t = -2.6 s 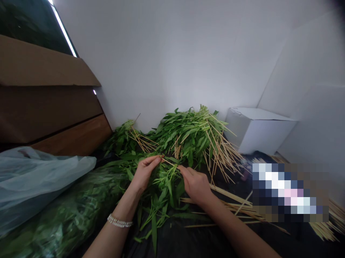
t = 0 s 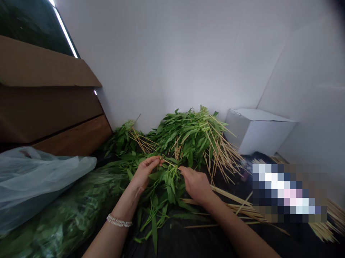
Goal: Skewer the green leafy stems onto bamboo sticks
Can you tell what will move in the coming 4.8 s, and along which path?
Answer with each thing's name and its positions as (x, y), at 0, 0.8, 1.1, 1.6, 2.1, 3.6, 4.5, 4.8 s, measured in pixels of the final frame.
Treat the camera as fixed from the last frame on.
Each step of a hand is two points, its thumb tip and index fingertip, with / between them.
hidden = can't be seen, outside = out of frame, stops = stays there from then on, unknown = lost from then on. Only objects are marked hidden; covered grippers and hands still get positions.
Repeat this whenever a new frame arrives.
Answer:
bamboo skewer with leafy stems: (172, 165) (172, 165) (171, 165) (172, 166) (172, 167) (197, 152) (173, 167) (173, 167)
left hand: (161, 160)/(161, 158) (162, 160)/(162, 159) (161, 160)/(161, 159) (162, 161)/(161, 159) (163, 162)/(162, 160) (166, 178)/(162, 180) (161, 162)/(162, 158) (163, 163)/(162, 160)
right hand: (185, 174)/(179, 169) (185, 174)/(179, 169) (185, 175)/(178, 170) (185, 175)/(178, 170) (185, 177)/(178, 171) (205, 159)/(200, 156) (185, 175)/(179, 173) (185, 174)/(179, 172)

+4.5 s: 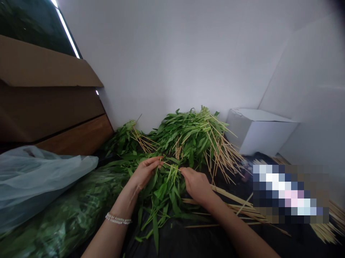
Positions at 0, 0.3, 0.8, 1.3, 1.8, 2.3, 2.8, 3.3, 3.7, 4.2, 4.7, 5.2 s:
bamboo skewer with leafy stems: (174, 167) (173, 167) (173, 167) (173, 167) (173, 167) (173, 167) (173, 169) (192, 151) (191, 152) (189, 153) (177, 163) (173, 165)
green leafy stem: (157, 176) (158, 176) (159, 176) (159, 176) (160, 177) (160, 177) (164, 180) hidden hidden hidden hidden hidden
green leafy stem: hidden hidden hidden hidden hidden hidden hidden hidden (154, 217) (157, 212) (161, 175) (162, 176)
left hand: (162, 162)/(162, 158) (164, 163)/(163, 160) (165, 164)/(163, 160) (164, 163)/(162, 160) (165, 165)/(163, 162) (165, 164)/(164, 163) (168, 168)/(168, 167) (162, 169)/(158, 172) (148, 207)/(157, 208) (156, 204)/(155, 204) (162, 160)/(163, 156) (164, 161)/(165, 157)
right hand: (186, 175)/(180, 173) (186, 174)/(180, 172) (186, 175)/(179, 171) (186, 175)/(179, 170) (186, 176)/(179, 171) (186, 176)/(178, 171) (185, 177)/(178, 173) (201, 161)/(196, 157) (200, 161)/(195, 157) (198, 162)/(193, 159) (188, 171)/(183, 168) (186, 174)/(180, 170)

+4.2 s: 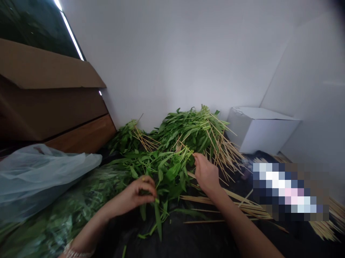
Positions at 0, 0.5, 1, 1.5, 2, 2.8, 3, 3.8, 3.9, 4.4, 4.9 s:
bamboo skewer with leafy stems: (189, 150) (177, 160) (174, 163) (175, 163) (174, 165) (167, 156) (172, 146) (175, 139) (174, 139) (170, 144) (160, 158)
green leafy stem: (157, 206) (162, 172) (163, 173) (164, 173) (165, 174) hidden hidden hidden hidden hidden hidden
left hand: (156, 198)/(156, 199) (163, 157)/(164, 154) (165, 159)/(166, 155) (165, 158)/(166, 156) (167, 161)/(169, 161) (153, 153)/(152, 152) (159, 155)/(153, 149) (158, 146)/(157, 149) (158, 145)/(156, 146) (136, 145)/(134, 144) (142, 148)/(141, 144)
right hand: (198, 159)/(193, 156) (188, 168)/(183, 165) (186, 171)/(180, 168) (186, 171)/(180, 167) (185, 172)/(179, 168) (188, 166)/(186, 169) (191, 163)/(187, 165) (189, 165)/(185, 164) (189, 165)/(185, 165) (188, 164)/(183, 162) (182, 173)/(174, 165)

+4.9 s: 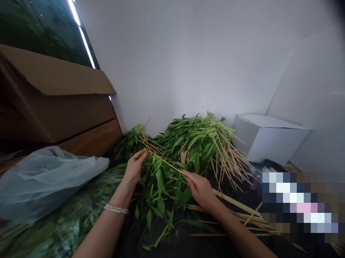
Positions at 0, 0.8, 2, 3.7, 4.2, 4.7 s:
bamboo skewer with leafy stems: (167, 163) (167, 164) (168, 165) (146, 141) hidden hidden
left hand: (149, 153)/(148, 149) (152, 153)/(152, 151) (154, 158)/(155, 157) (143, 135)/(142, 137) (172, 150)/(171, 150) (153, 188)/(147, 188)
right hand: (189, 179)/(181, 171) (189, 180)/(181, 172) (194, 178)/(183, 171) (187, 182)/(181, 171) (202, 173)/(200, 176) (205, 184)/(203, 184)

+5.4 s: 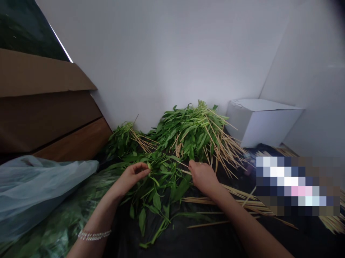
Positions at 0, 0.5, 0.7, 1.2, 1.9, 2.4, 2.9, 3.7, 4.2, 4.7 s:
short green stem piece: (149, 168) (129, 227) (129, 243) stops
thin bamboo skewer: (185, 166) (181, 168) (177, 169) (172, 171) (174, 166) (174, 168) (180, 163) (176, 166) (176, 164) (174, 167)
green stem with broad leaf: hidden hidden hidden (162, 163) (163, 165) (164, 166) (163, 174) (164, 178) (162, 177) (159, 179)
left hand: (152, 171)/(149, 171) (125, 227)/(129, 223) (140, 200)/(143, 203) (164, 162)/(165, 161) (161, 162)/(162, 161) (166, 164)/(167, 165) (163, 164)/(166, 164) (167, 167)/(167, 166) (165, 165)/(165, 164) (167, 166)/(168, 164)
right hand: (192, 168)/(192, 169) (188, 170)/(188, 173) (185, 172)/(183, 174) (185, 177)/(176, 169) (185, 172)/(180, 168) (185, 174)/(179, 170) (189, 170)/(185, 167) (185, 173)/(179, 167) (187, 171)/(181, 166) (186, 175)/(179, 168)

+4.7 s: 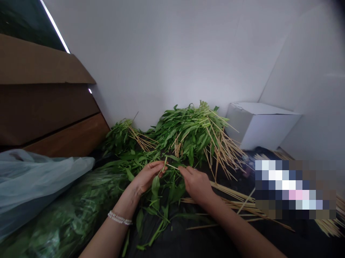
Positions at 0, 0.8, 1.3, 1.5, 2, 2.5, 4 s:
thin bamboo skewer: (174, 167) (173, 168) (174, 168) (174, 168) (179, 162) (187, 153) (175, 165)
green stem with broad leaf: (158, 178) (158, 179) (157, 179) (160, 178) (170, 176) (176, 165) (172, 176)
left hand: (167, 165)/(167, 164) (167, 166)/(168, 165) (169, 166)/(167, 166) (170, 166)/(169, 167) (173, 167)/(176, 167) (169, 173)/(171, 177) (168, 164)/(169, 161)
right hand: (186, 175)/(178, 168) (185, 176)/(178, 169) (185, 176)/(179, 172) (185, 176)/(179, 172) (189, 169)/(184, 166) (194, 161)/(191, 158) (186, 172)/(180, 168)

